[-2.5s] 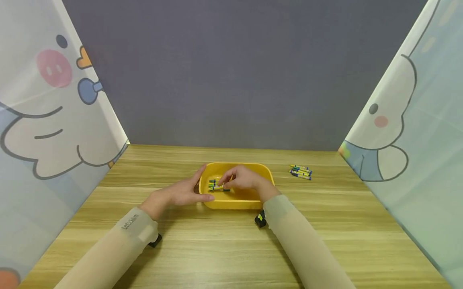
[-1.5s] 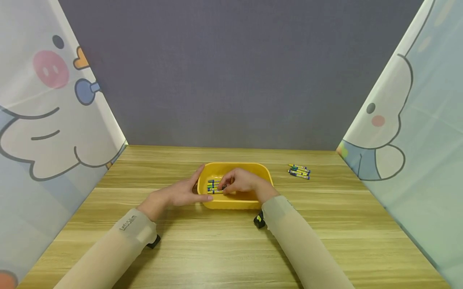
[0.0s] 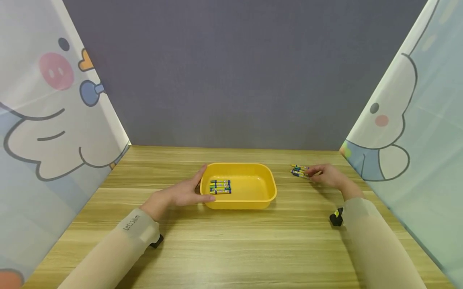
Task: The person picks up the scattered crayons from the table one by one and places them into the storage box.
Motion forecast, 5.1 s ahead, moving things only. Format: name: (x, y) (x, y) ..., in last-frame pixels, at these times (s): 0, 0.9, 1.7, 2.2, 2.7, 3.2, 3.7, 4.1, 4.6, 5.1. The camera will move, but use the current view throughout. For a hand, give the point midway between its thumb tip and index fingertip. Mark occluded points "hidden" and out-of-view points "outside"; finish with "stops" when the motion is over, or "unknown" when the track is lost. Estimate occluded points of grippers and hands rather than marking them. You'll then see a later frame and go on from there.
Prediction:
dark blue crayon: (301, 176) (303, 178) (267, 165) (242, 172) (223, 181) (222, 190) (222, 194) stops
right hand: (310, 178) (309, 182) (272, 168) (246, 175) (227, 183) (223, 192) (224, 197) (224, 198) (223, 194) (241, 170)

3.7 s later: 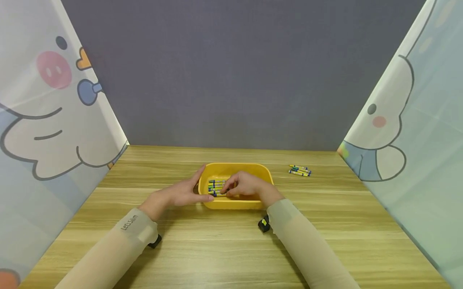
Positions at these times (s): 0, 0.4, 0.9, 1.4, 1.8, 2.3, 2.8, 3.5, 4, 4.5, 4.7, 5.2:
white-tipped crayon: (298, 173) (298, 173) (298, 173) (298, 173) (298, 173) (297, 173) (297, 173) (297, 177) (289, 171) (262, 166) (250, 170) (222, 176)
right hand: (223, 197) (222, 198) (221, 194) (239, 170) (287, 166) (304, 176) (304, 177) (303, 180) (295, 175) (267, 169) (254, 173) (224, 178)

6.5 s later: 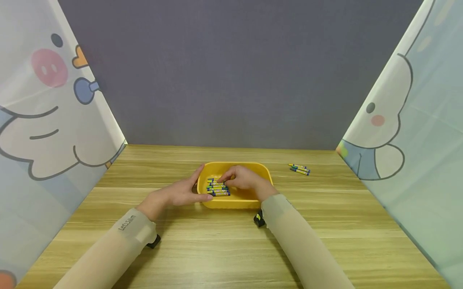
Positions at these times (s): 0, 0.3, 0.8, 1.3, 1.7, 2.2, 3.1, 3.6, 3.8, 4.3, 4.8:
blue crayon: (300, 171) (300, 171) (300, 171) (300, 171) (300, 171) (300, 171) (301, 172) (292, 170) (283, 167) (258, 163) (240, 166)
right hand: (220, 186) (220, 186) (221, 185) (223, 177) (250, 158) (298, 165) (306, 176) (297, 173) (288, 170) (263, 166) (244, 169)

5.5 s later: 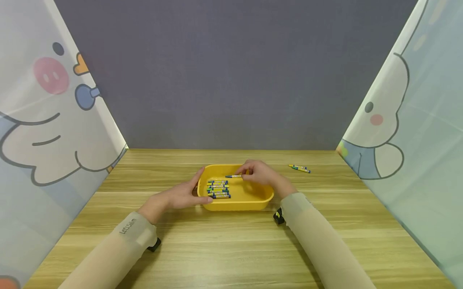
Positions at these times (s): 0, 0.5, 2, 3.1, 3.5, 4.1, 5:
green crayon in yellow wrapper: (301, 169) (301, 169) (301, 169) (301, 169) (300, 169) (302, 171) (271, 165)
right hand: (238, 178) (240, 182) (240, 184) (290, 162) (308, 170) (308, 174) (276, 167)

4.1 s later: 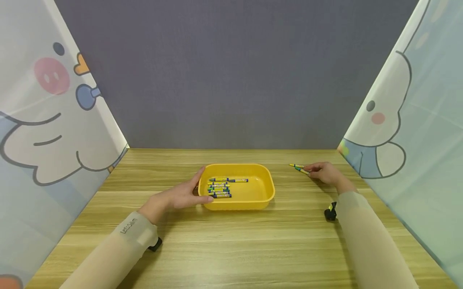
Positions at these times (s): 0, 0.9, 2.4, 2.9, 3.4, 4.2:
green crayon in yellow wrapper: (303, 171) (272, 164) (237, 180) stops
right hand: (309, 174) (277, 167) (241, 181) stops

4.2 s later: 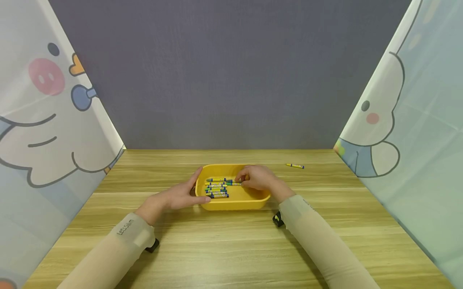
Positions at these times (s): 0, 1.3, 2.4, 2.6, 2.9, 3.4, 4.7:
yellow crayon: (295, 165) (294, 165) (286, 163) (278, 162) (269, 161) (251, 168) (235, 184)
right hand: (238, 185) (294, 160) (291, 164) (283, 163) (274, 164) (255, 171) (240, 186)

